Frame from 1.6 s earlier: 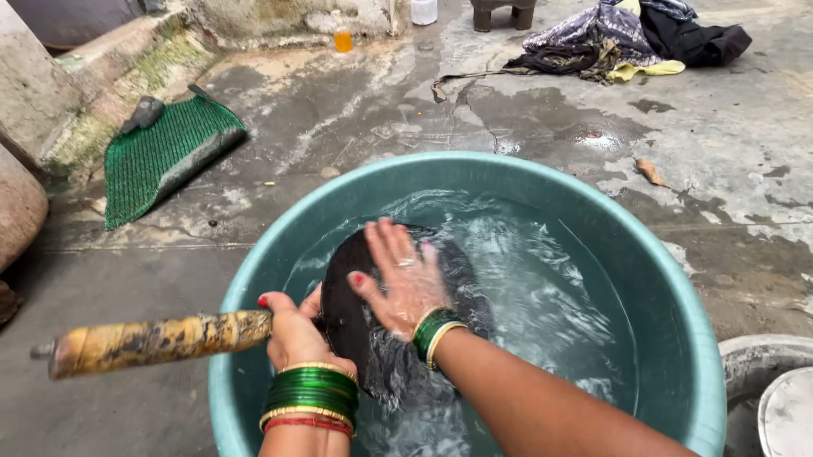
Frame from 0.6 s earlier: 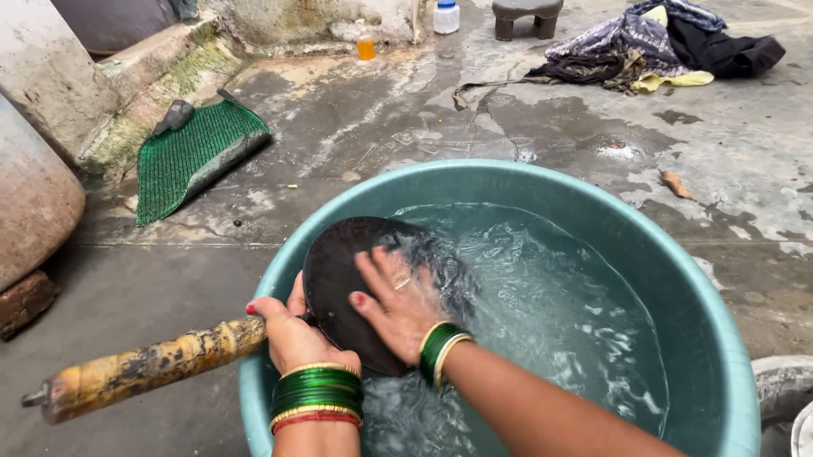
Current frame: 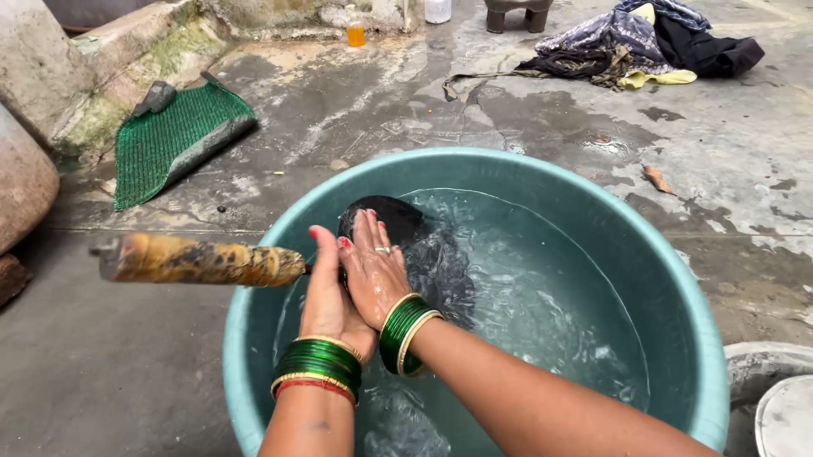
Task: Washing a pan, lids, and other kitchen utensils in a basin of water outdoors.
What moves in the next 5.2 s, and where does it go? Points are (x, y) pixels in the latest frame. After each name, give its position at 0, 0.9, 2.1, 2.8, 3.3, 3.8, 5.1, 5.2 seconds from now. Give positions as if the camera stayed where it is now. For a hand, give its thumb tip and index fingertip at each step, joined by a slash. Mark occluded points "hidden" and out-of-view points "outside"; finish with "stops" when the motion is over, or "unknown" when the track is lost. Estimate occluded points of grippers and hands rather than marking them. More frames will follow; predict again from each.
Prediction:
black flat pan with wooden handle: (394, 260) (361, 264) (378, 287) (369, 299) (378, 319) (381, 352) (437, 387) (442, 385)
left hand: (310, 228)/(370, 215) (240, 268)/(307, 255) (264, 278)/(327, 272) (323, 249)/(352, 251) (259, 229)/(255, 235) (206, 225)/(250, 245) (377, 175)/(356, 171) (384, 204)/(353, 178)
right hand: (343, 244)/(362, 211) (385, 251)/(431, 217) (419, 238)/(463, 212) (392, 244)/(376, 238) (291, 187)/(278, 208) (293, 204)/(280, 203) (276, 175)/(284, 173) (268, 174)/(289, 188)

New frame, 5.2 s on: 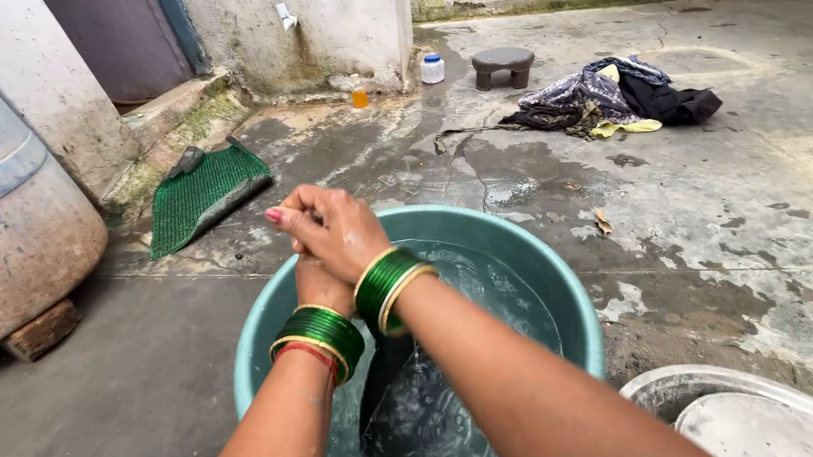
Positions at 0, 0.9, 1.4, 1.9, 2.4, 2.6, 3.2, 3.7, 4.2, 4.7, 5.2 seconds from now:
black flat pan with wooden handle: (404, 381) (391, 365) (418, 359) (432, 356) (410, 363) (402, 370) (358, 376) (349, 378) (350, 392) (343, 410) (362, 405)
left hand: (363, 238)/(340, 218) (332, 245)/(280, 242) (345, 229)/(327, 206) (387, 229)/(389, 218) (363, 211)/(368, 193) (368, 253)/(364, 252) (292, 237)/(280, 234) (271, 185)/(268, 164) (324, 235)/(324, 233) (308, 282)/(303, 271) (341, 351)/(333, 334)
right hand: (270, 217)/(287, 227) (443, 280)/(439, 278) (320, 204)/(309, 202) (342, 220)/(329, 202) (312, 206)/(334, 189) (297, 205)/(326, 196) (445, 309)/(436, 305) (239, 178)/(238, 197) (257, 208)/(247, 211) (217, 277)/(255, 248) (239, 333)/(274, 316)

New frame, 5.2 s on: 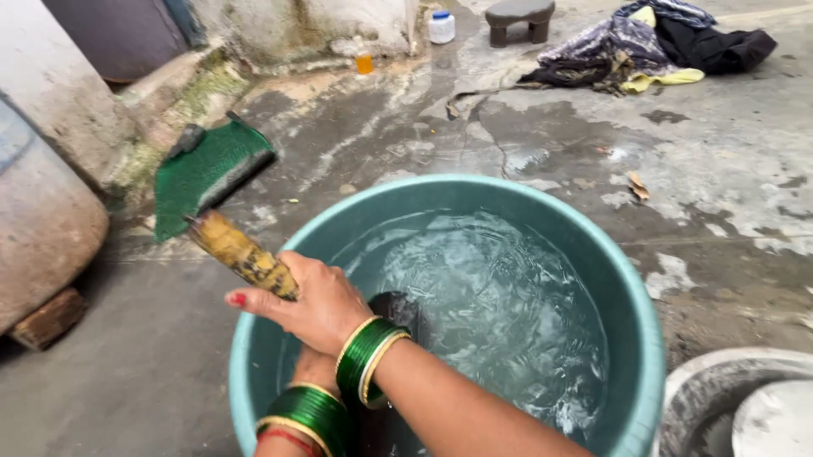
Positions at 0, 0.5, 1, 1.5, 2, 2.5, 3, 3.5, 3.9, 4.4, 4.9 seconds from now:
black flat pan with wooden handle: (381, 374) (379, 380) (342, 323) (355, 306) (343, 303) (338, 287) (349, 293) (355, 293) (324, 282) (148, 321) (210, 305)
left hand: (355, 318)/(346, 301) (346, 310)/(332, 344) (281, 311)/(314, 298) (269, 302)/(302, 291) (255, 306)/(286, 288) (251, 295)/(297, 261) (251, 301)/(277, 284) (238, 307)/(280, 289) (186, 296)/(243, 273) outside/(53, 251) (43, 257)/(141, 262)
right hand: (234, 299)/(276, 279) (437, 274)/(432, 278) (296, 313)/(287, 308) (293, 256)/(317, 218) (399, 243)/(426, 249) (278, 297)/(283, 270) (306, 229)/(326, 198) (409, 232)/(451, 243) (398, 252)/(447, 259) (160, 433)/(196, 285) (193, 281)/(204, 240)

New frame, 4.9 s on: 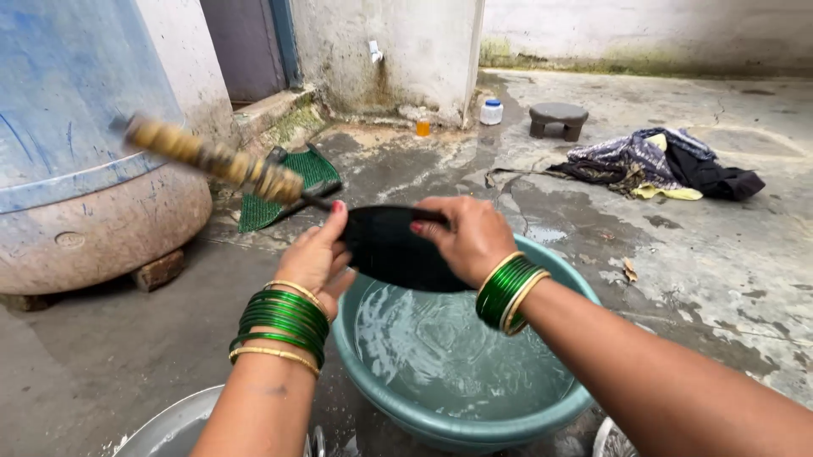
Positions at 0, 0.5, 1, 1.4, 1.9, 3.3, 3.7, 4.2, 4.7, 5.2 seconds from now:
black flat pan with wooden handle: (400, 246) (401, 233) (356, 235) (215, 267) outside outside outside outside outside outside
left hand: (340, 205)/(344, 223) (340, 262)/(327, 266) (304, 261)/(300, 262) (160, 266)/(166, 290) outside outside outside outside outside outside
right hand: (414, 228)/(415, 212) (428, 195)/(423, 189) (387, 191)/(386, 173) (233, 215)/(235, 200) outside outside outside outside outside outside

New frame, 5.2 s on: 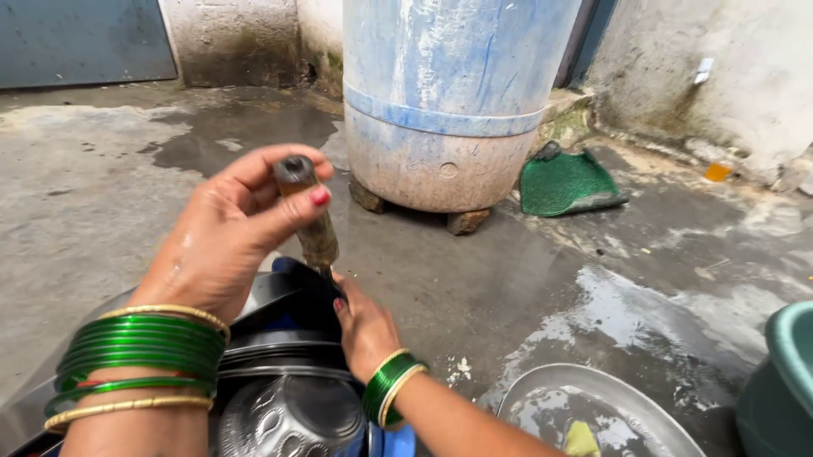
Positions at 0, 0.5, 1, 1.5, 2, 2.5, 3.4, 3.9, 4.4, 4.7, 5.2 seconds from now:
black flat pan with wooden handle: (311, 298) (309, 340) (309, 338) (321, 340) (337, 354) (339, 309) hidden hidden hidden hidden hidden
left hand: (321, 201)/(321, 165) (320, 213)/(324, 180) (288, 151)/(298, 138) (283, 180)/(270, 123) (327, 213)/(277, 208) (466, 222)/(457, 190) outside outside outside outside outside
right hand: (339, 302)/(338, 274) (290, 299)/(322, 274) (274, 228)/(280, 188) (280, 194)/(299, 186) (318, 219)/(320, 178) (462, 251)/(456, 221) outside outside outside outside outside

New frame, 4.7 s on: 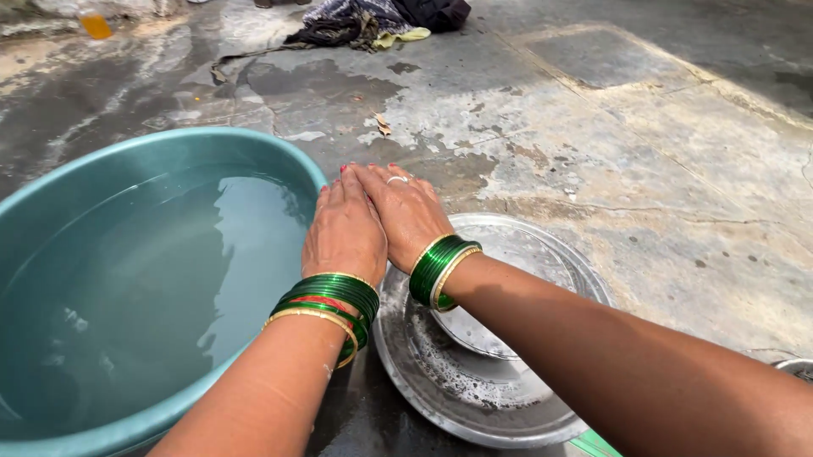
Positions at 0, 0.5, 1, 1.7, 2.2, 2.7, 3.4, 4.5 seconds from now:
round steel lid: (498, 289) (498, 289) (498, 289) (477, 296) (490, 240) (385, 208) outside outside
left hand: (366, 198)/(343, 168) (463, 244)/(446, 221) (490, 274)/(459, 248) (464, 274)/(433, 269) (469, 233)/(426, 237) (306, 211)/(287, 210) outside unknown
right hand: (360, 212)/(352, 164) (458, 247)/(452, 218) (489, 260)/(489, 235) (523, 253)/(554, 237) (539, 192)/(569, 176) (448, 159)/(484, 144) outside outside

